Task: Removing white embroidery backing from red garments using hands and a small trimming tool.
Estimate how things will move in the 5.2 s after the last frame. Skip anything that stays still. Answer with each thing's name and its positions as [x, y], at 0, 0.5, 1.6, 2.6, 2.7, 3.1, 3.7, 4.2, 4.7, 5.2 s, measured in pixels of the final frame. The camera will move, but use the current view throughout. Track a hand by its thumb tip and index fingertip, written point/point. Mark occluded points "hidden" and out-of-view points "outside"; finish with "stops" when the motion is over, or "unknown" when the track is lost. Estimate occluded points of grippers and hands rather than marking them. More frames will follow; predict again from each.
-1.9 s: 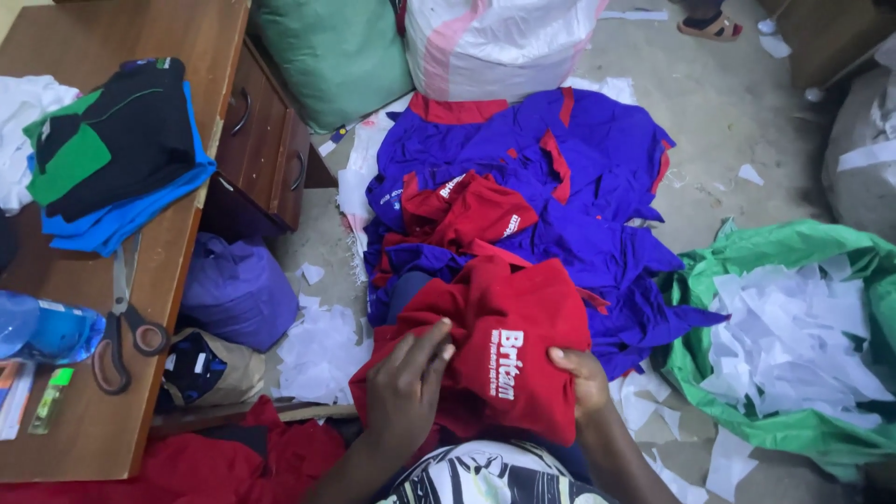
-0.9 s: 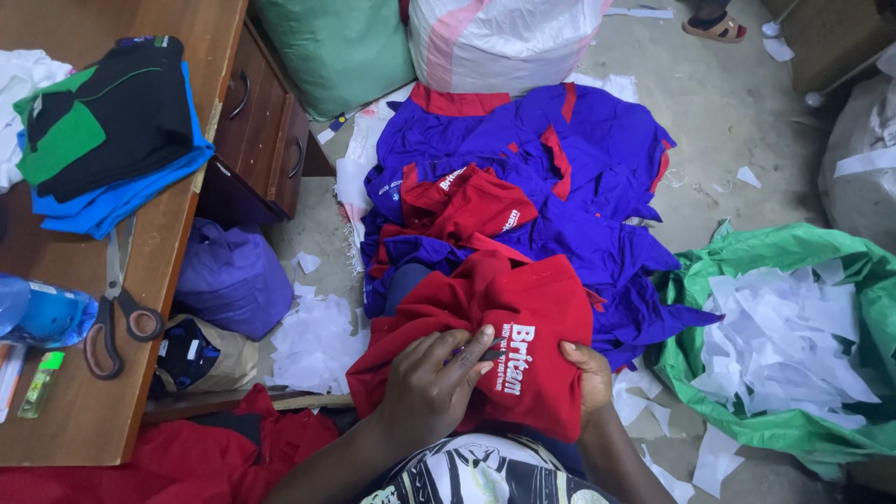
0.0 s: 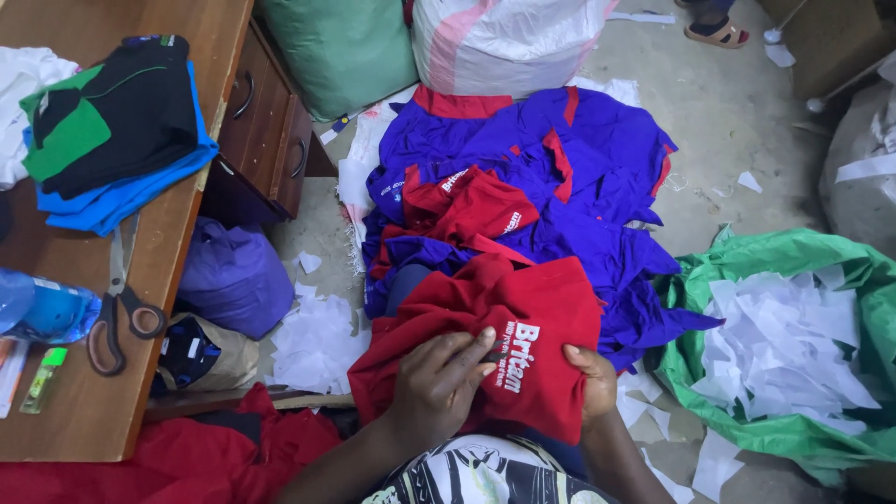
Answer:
right hand: [571, 354]/[532, 338] [569, 356]/[532, 341] [569, 352]/[539, 337] [567, 333]/[533, 328] [567, 332]/[534, 329] [568, 334]/[536, 330] [561, 336]/[528, 334] [562, 337]/[530, 333] [567, 329]/[537, 326] [567, 330]/[538, 328]

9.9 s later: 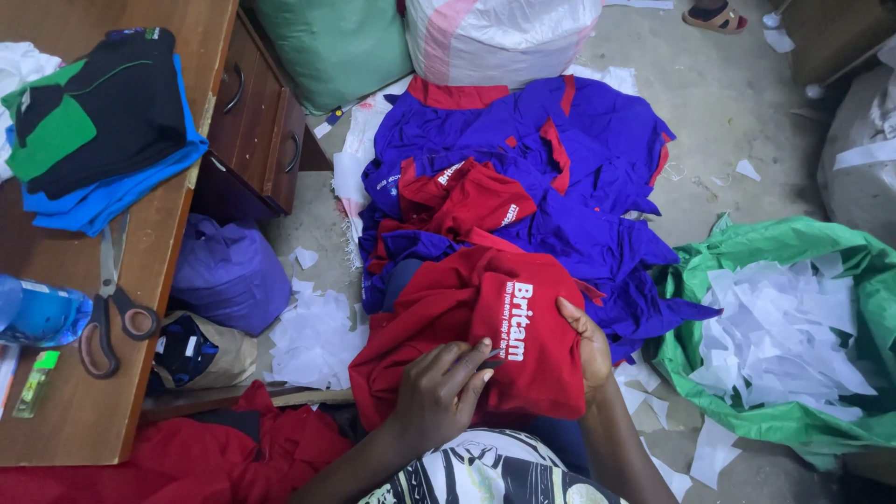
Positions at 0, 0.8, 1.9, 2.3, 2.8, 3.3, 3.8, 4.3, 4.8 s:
red Britam garment: [475, 329] [475, 328] [477, 329] [477, 330] [475, 329] [477, 331] [469, 336] [474, 353] [474, 354]
small purple thread snips: [487, 361] [466, 357] [486, 354] [486, 355] [485, 352] [486, 354] [474, 356] [463, 359] [452, 361]
left hand: [486, 373]/[487, 342] [479, 360]/[478, 328] [482, 363]/[484, 338] [483, 367]/[485, 338] [482, 357]/[486, 337] [481, 360]/[486, 339] [493, 481]/[516, 485] [452, 331]/[458, 303] [480, 348]/[481, 334]
right hand: [562, 307]/[535, 303] [547, 367]/[532, 327] [557, 342]/[530, 334] [557, 343]/[529, 337] [553, 345]/[536, 339] [556, 349]/[534, 338] [543, 361]/[531, 355] [534, 395]/[528, 393] [529, 423]/[513, 376]

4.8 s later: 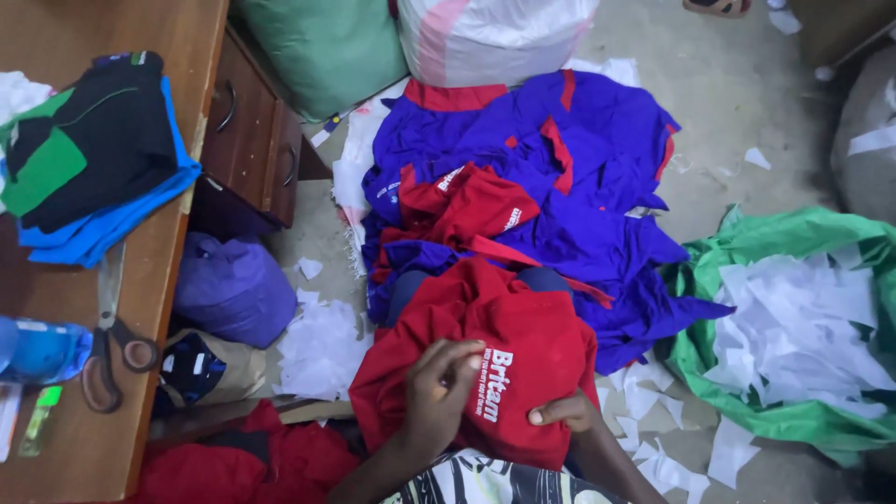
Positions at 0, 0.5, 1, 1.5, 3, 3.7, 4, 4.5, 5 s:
red Britam garment: [476, 361] [476, 354] [481, 357] [476, 354] [526, 324] [405, 385] stops
red Britam garment: [480, 206] [480, 206] [480, 206] [480, 206] [480, 206] [488, 182] [494, 294] [538, 334] [524, 347]
small purple thread snips: [451, 375] [435, 333] [446, 344] [503, 362] [471, 266] [446, 228] [444, 251] [441, 295] [438, 348]
left hand: [479, 361]/[480, 346] [456, 320]/[461, 322] [464, 340]/[451, 303] [507, 380]/[502, 330] [485, 268]/[494, 266] [459, 218]/[469, 205] [536, 403]/[567, 391] [508, 348]/[514, 298] [466, 338]/[461, 350]
right hand: [533, 431]/[516, 382] [514, 440]/[496, 398] [532, 434]/[514, 400] [532, 422]/[514, 393] [508, 368]/[507, 327] [544, 294]/[525, 291] [568, 287]/[538, 279] [600, 426]/[569, 355] [615, 324]/[596, 328]

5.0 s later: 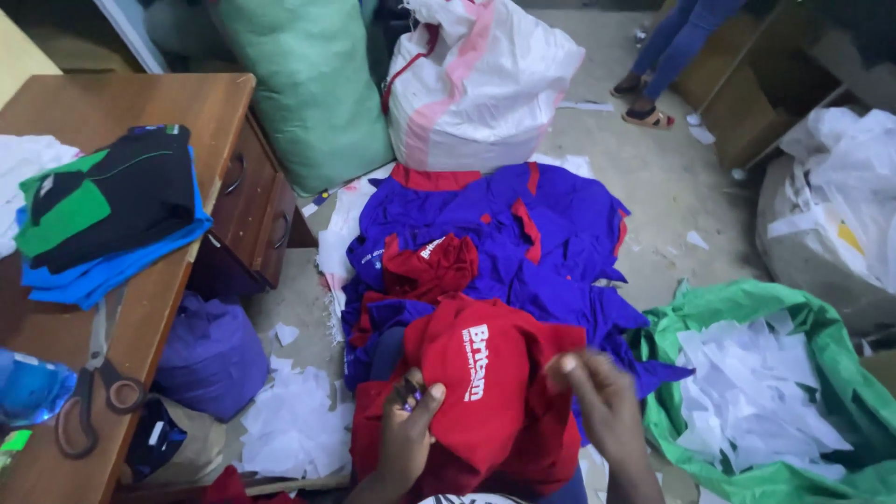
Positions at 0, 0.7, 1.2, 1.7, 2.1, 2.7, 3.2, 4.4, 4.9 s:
small purple thread snips: [412, 400] [424, 422] [460, 456] [430, 411] [434, 404] [492, 411] [486, 408] [482, 405] [463, 404]
left hand: [437, 390]/[434, 402] [450, 412]/[441, 426] [459, 463]/[467, 450] [440, 412]/[439, 396] [458, 414]/[440, 370] [486, 430]/[489, 386] [486, 425]/[484, 381] [481, 420]/[478, 382] [482, 407]/[477, 369]
right hand: [567, 365]/[553, 372] [564, 428]/[544, 423] [579, 385]/[550, 374] [540, 435]/[523, 401] [563, 406]/[554, 405] [564, 406]/[554, 395] [553, 419]/[552, 403] [534, 440]/[544, 410] [532, 413]/[514, 395]

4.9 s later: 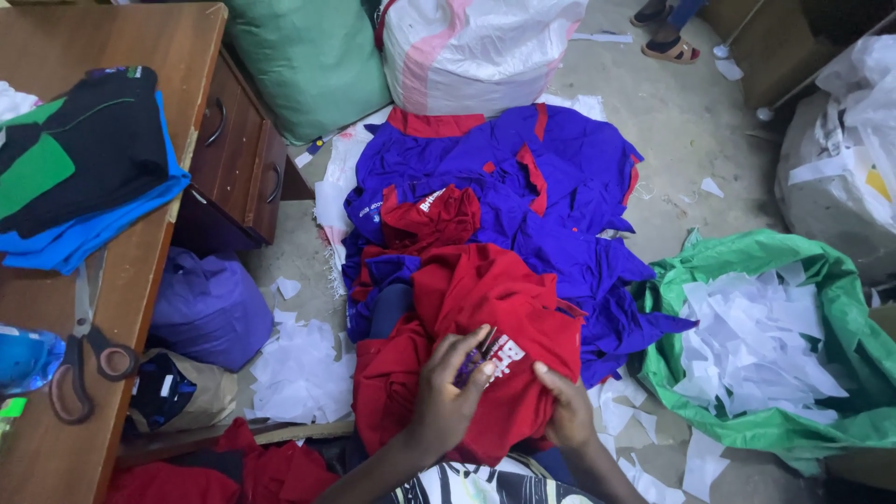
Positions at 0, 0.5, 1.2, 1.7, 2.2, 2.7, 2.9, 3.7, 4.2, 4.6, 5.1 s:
small purple thread snips: [472, 364] [487, 377] [492, 372] [495, 364] [495, 368] [473, 383] [489, 370] [485, 368] [485, 374] [486, 375] [489, 368]
left hand: [492, 368]/[487, 329] [488, 386]/[486, 348] [492, 382]/[496, 347] [485, 373]/[494, 347] [489, 375]/[494, 347] [489, 381]/[491, 348] [488, 379]/[492, 343] [480, 370]/[489, 348] [481, 384]/[486, 352] [480, 384]/[489, 353] [478, 374]/[488, 352]
right hand: [540, 371]/[522, 353] [556, 363]/[527, 357] [555, 369]/[528, 365] [553, 373]/[534, 371] [556, 371]/[539, 367] [561, 358]/[535, 351] [561, 358]/[533, 350] [559, 365]/[535, 359] [564, 352]/[536, 347] stops

